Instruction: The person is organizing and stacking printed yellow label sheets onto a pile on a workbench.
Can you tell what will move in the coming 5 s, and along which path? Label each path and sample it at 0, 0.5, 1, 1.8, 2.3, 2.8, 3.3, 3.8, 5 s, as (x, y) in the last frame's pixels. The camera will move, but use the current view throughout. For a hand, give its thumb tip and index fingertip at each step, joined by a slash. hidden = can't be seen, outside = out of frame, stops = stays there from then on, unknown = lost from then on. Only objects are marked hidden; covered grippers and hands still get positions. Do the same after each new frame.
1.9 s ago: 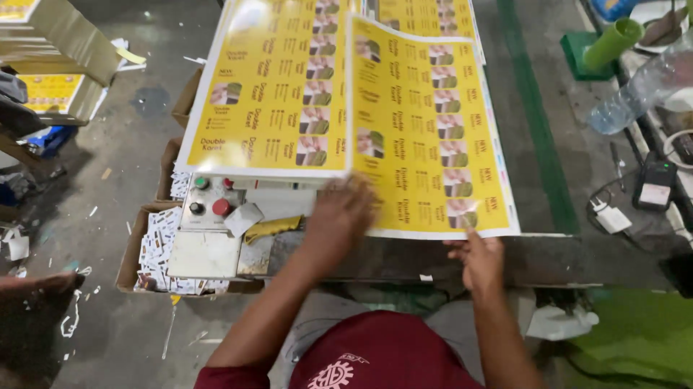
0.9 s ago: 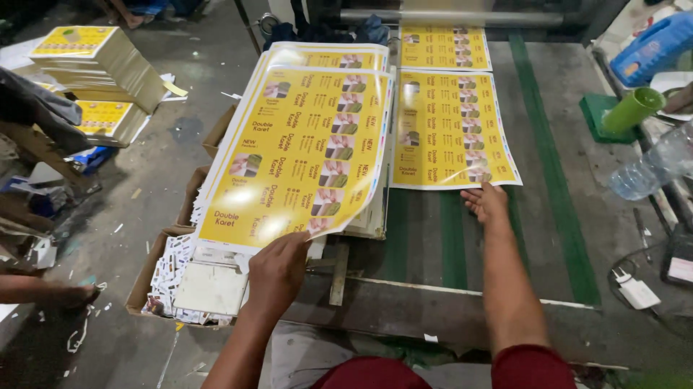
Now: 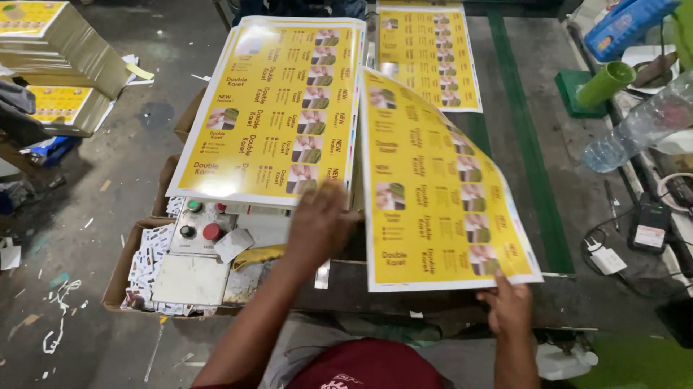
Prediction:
yellow printed label sheet: (444, 189) (444, 176) (436, 127) (423, 57) (423, 57) (423, 57) (423, 57) hidden hidden
yellow printed label sheet: (276, 108) (280, 131) (278, 137) (424, 179) (447, 197) (437, 153) (407, 63) stops
yellow printed label sheet: hidden hidden hidden (271, 136) (282, 134) (279, 152) (338, 149) (454, 211) (424, 79)
yellow printed label sheet: hidden hidden hidden hidden hidden hidden (213, 167) (274, 153) (272, 148)
left hand: (354, 214)/(340, 223) (311, 223)/(314, 208) (293, 230)/(298, 225) (386, 278)/(388, 248) (296, 240)/(300, 218) (286, 249)/(289, 246) (387, 273)/(386, 255) (316, 288)/(306, 232) (317, 242)/(315, 232)
right hand: (501, 273)/(498, 265) (486, 243)/(486, 240) (477, 180)/(484, 179) (483, 279)/(489, 263) (500, 269)/(501, 261) (492, 215)/(498, 212) (410, 286)/(400, 260) (515, 303)/(515, 291) (459, 273)/(459, 254)

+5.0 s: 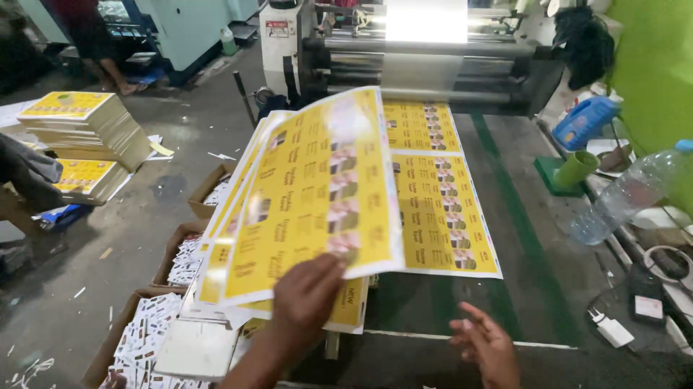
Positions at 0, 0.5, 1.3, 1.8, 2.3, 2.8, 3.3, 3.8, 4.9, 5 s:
yellow printed label sheet: (314, 194) (431, 236) (446, 245) (434, 154) (434, 154) (434, 154) (434, 154) (434, 154) (434, 154) hidden
yellow printed label sheet: hidden (299, 208) (314, 189) (353, 205) (413, 225) (478, 279) (457, 263) (431, 154) stops
yellow printed label sheet: hidden hidden hidden hidden (301, 168) (311, 171) (323, 181) (341, 205) (464, 285) (462, 284)
yellow printed label sheet: hidden hidden hidden hidden hidden hidden hidden (276, 157) (276, 157) (313, 171)
left hand: (343, 276)/(341, 268) (373, 340)/(369, 315) (296, 284)/(297, 275) (351, 320)/(357, 300) (392, 329)/(395, 307) (322, 266)/(310, 240) (309, 254)/(310, 248) (336, 304)/(343, 289) (323, 274)/(310, 246) (316, 266)/(313, 246)
right hand: (466, 324)/(464, 306) (511, 354)/(511, 338) (500, 350)/(500, 346) (502, 356)/(503, 345) (477, 336)/(470, 326) outside (499, 366)/(494, 364) (475, 326)/(479, 316) (529, 386)/(525, 379) (529, 388)/(526, 382)

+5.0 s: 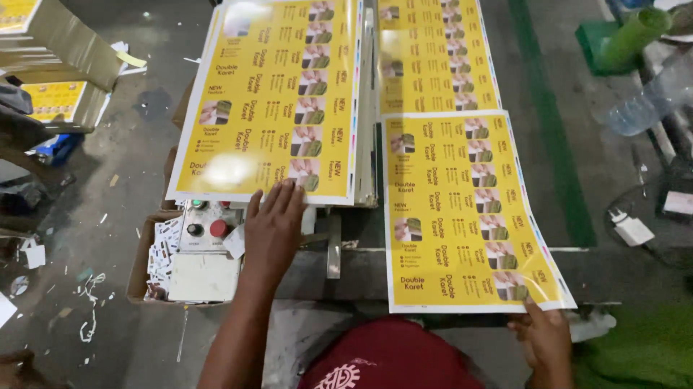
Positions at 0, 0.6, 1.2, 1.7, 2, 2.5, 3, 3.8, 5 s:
yellow printed label sheet: (468, 211) (448, 175) (452, 69) (452, 69) (452, 69) (452, 69) (452, 69) hidden hidden
yellow printed label sheet: (276, 99) (298, 123) (380, 167) (444, 198) (477, 215) (460, 190) (462, 149) stops
yellow printed label sheet: hidden hidden (329, 92) (329, 92) (311, 101) (334, 111) (379, 153) (462, 205) (454, 165)
yellow printed label sheet: hidden hidden hidden hidden hidden hidden (228, 92) (291, 106) (304, 136)
left hand: (303, 208)/(297, 187) (319, 213)/(319, 207) (424, 275)/(420, 261) (332, 212)/(323, 185) (329, 218)/(304, 187) (324, 209)/(322, 197) (377, 258)/(381, 247) (344, 215)/(320, 174) (335, 239)/(337, 234)
right hand: (530, 301)/(528, 294) (501, 253)/(501, 249) (420, 294)/(415, 270) (505, 295)/(501, 284) (533, 316)/(528, 310) (501, 287)/(499, 277) (466, 281)/(466, 262) (533, 307)/(533, 296) (495, 277)/(501, 265)

